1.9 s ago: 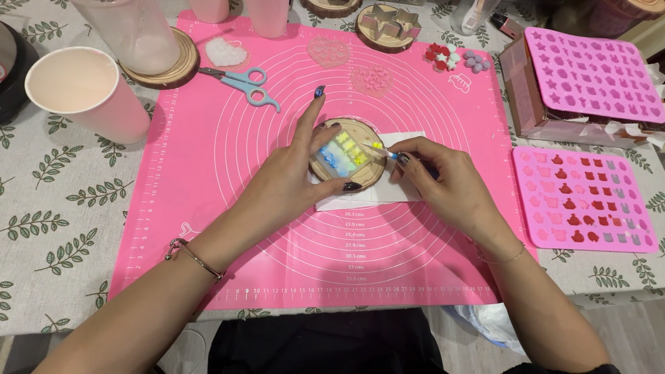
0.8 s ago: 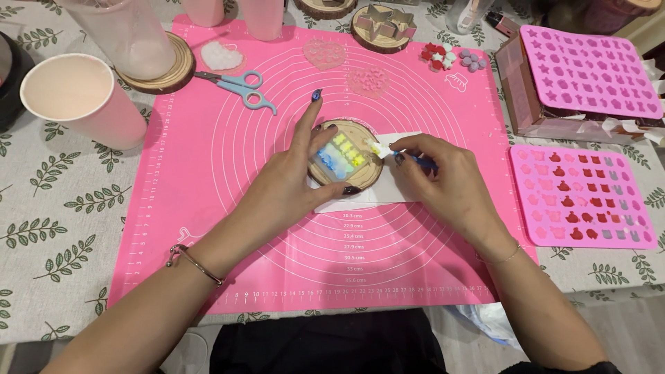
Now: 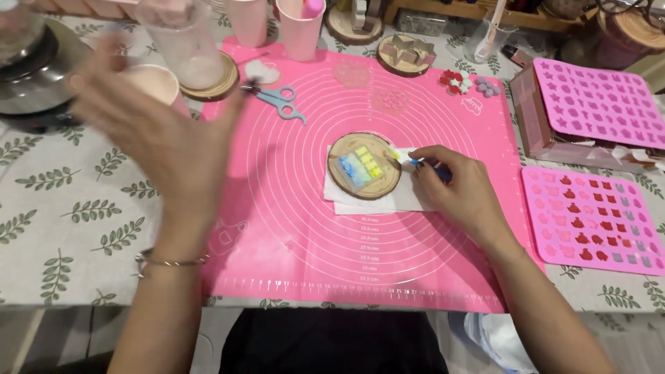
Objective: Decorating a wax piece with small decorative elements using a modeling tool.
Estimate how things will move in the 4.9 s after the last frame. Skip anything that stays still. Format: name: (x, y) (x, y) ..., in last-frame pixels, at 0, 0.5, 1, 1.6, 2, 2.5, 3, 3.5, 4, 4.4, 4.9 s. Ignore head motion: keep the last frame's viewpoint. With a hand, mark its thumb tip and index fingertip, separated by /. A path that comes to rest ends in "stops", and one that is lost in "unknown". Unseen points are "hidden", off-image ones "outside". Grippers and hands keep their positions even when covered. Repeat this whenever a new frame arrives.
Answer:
blue modeling tool with white tips: (430, 166) (432, 168) (435, 173) (437, 165) (456, 159) (427, 174) (433, 165) (441, 161) (438, 159) (459, 156) (461, 158)
paper cup with colored wax scraps: (154, 89) (192, 84) (363, 176) (345, 162) (338, 160) (351, 169) (329, 161) (346, 173) (350, 175) (351, 178) (358, 189)
left hand: (240, 98)/(123, 48) (238, 106)/(147, 65) (383, 209)/(366, 151) (365, 196)/(351, 140) (360, 194)/(339, 126) (370, 208)/(353, 138) (360, 201)/(330, 123) (370, 209)/(342, 132) (372, 213)/(346, 135) (376, 216)/(352, 138) (375, 227)/(362, 155)
right hand: (422, 169)/(417, 158) (425, 170)/(419, 158) (424, 172)/(418, 154) (422, 171)/(409, 156) (441, 167)/(432, 153) (419, 178)/(406, 162) (426, 174)/(414, 162) (433, 162)/(426, 146) (431, 160)/(422, 145) (443, 161)/(433, 155) (437, 171)/(415, 166)

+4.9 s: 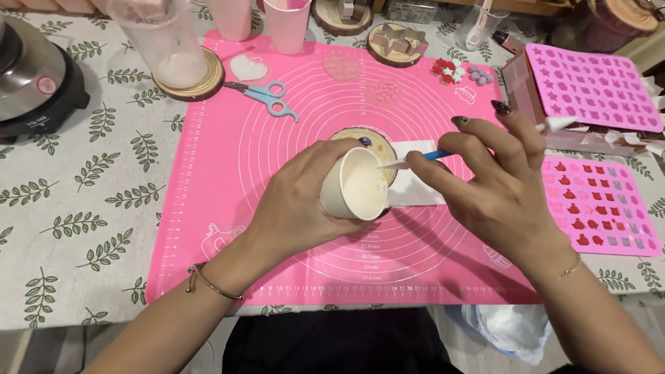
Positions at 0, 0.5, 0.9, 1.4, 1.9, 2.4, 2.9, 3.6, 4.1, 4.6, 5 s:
small clear mold with blue and yellow wax: hidden hidden hidden (355, 158) (355, 158) (355, 158) (357, 162) (226, 91) (229, 89) (246, 96) (241, 95)
blue modeling tool with white tips: (461, 148) (448, 172) (450, 183) (482, 149) (443, 148) (442, 152) (436, 155) (413, 144) (331, 87) (336, 78) (333, 82)
paper cup with colored wax scraps: (355, 185) (360, 189) (349, 176) (270, 113) (272, 112) (271, 127) stops
left hand: (375, 224)/(358, 150) (372, 226)/(362, 153) (372, 218)/(351, 140) (318, 142)/(280, 90) (308, 133)/(256, 84) (372, 196)/(354, 118) (361, 188)/(330, 112) (241, 126)/(143, 28) (225, 121)/(154, 20) (227, 121)/(227, 50) (220, 121)/(216, 49)
right hand: (437, 162)/(414, 158) (434, 193)/(408, 180) (426, 197)/(410, 181) (441, 154)/(433, 144) (423, 147)/(417, 135) (428, 150)/(421, 136) (421, 156)/(414, 141) (399, 148)/(391, 133) (315, 100)/(304, 81) (311, 101)/(289, 85) (315, 104)/(294, 90)

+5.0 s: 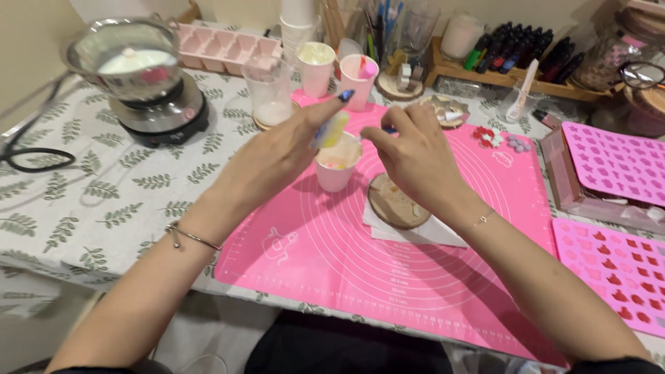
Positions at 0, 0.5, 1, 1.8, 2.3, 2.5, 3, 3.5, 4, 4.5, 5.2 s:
left hand: (315, 144)/(331, 99) (315, 150)/(319, 96) (315, 153)/(313, 93) (320, 153)/(294, 84) (321, 156)/(291, 83) (322, 156)/(292, 82) (322, 159)/(308, 83) (323, 159)/(312, 89) (322, 156)/(315, 87) (322, 153)/(303, 79) (322, 157)/(303, 85)

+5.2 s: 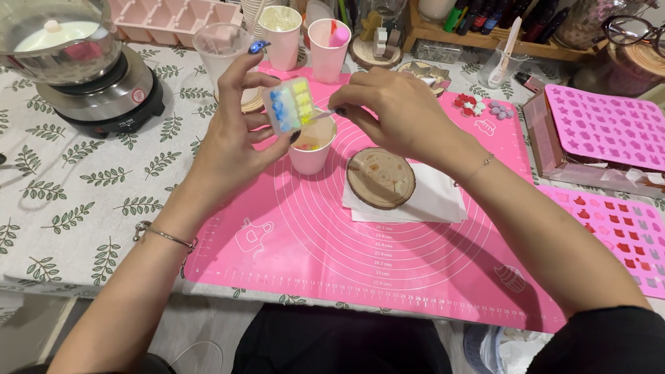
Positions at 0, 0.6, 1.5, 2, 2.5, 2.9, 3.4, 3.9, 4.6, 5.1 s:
blue modeling tool with white tips: (368, 104) (372, 105) (366, 110) (369, 107) (370, 108) (382, 118) (396, 120) (372, 152) (377, 150) (395, 129)
left hand: (289, 138)/(256, 53) (291, 140)/(255, 52) (293, 138)/(256, 57) (295, 138)/(261, 55) (298, 140)/(269, 61) (291, 136)/(258, 56) stops
right hand: (344, 114)/(337, 106) (348, 118)/(344, 109) (350, 116)/(345, 108) (346, 113)/(341, 107) (344, 123)/(343, 116) (360, 124)/(355, 116) (375, 131)/(369, 122) (360, 141)/(353, 147) (367, 152)/(357, 138) (386, 127)/(379, 118)

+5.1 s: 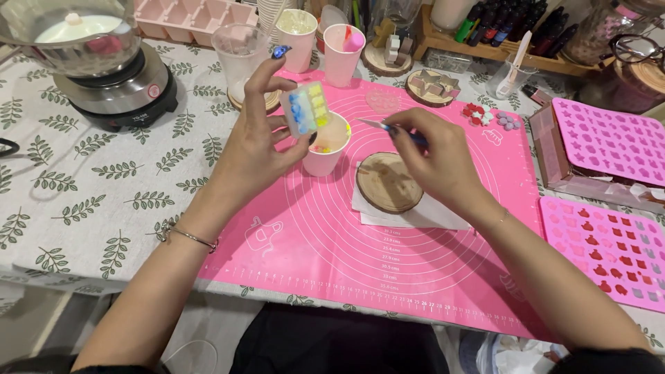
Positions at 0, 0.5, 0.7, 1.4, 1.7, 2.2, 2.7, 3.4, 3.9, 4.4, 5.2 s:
small clear mold with blue and yellow wax: (306, 109) (305, 110) (305, 112) (307, 112) (305, 111) (303, 109) (301, 110) (305, 116) (347, 148) (376, 159) (388, 141)
blue modeling tool with white tips: (407, 134) (384, 130) (381, 129) (384, 125) (372, 137) (388, 137) (409, 150) (407, 160) (448, 183) (450, 188) (428, 179)
left hand: (306, 139)/(278, 57) (308, 140)/(278, 60) (307, 141)/(277, 61) (309, 142)/(283, 65) (310, 141)/(282, 68) (307, 140)/(271, 68) (306, 140)/(274, 68) (310, 142)/(252, 64) (343, 181)/(305, 98) (368, 198)/(343, 117) (378, 172)/(353, 96)
right hand: (399, 131)/(393, 122) (358, 132)/(354, 122) (353, 130)/(351, 122) (354, 128)/(353, 121) (357, 132)/(351, 128) (372, 138)/(367, 127) (383, 159)/(377, 145) (395, 161)/(391, 150) (439, 186)/(433, 170) (445, 192)/(435, 178) (422, 180)/(415, 171)

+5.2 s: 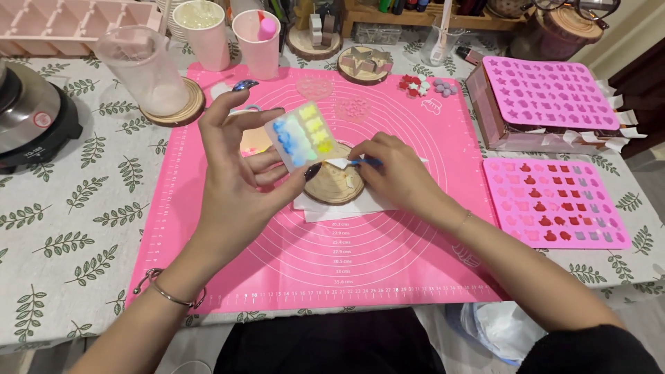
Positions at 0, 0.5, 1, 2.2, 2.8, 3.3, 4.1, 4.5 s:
small clear mold with blue and yellow wax: (301, 136) (174, 112) outside outside outside outside (277, 196) (355, 232)
blue modeling tool with white tips: (371, 162) (348, 149) stops
white tissue sheet: hidden outside outside outside outside hidden (420, 205) (462, 245)
left hand: (300, 171)/(247, 94) (204, 147)/(84, 78) outside outside outside outside (285, 226)/(219, 163) (356, 255)/(308, 186)
right hand: (363, 166)/(355, 157) (318, 113)/(312, 101) outside outside outside unknown

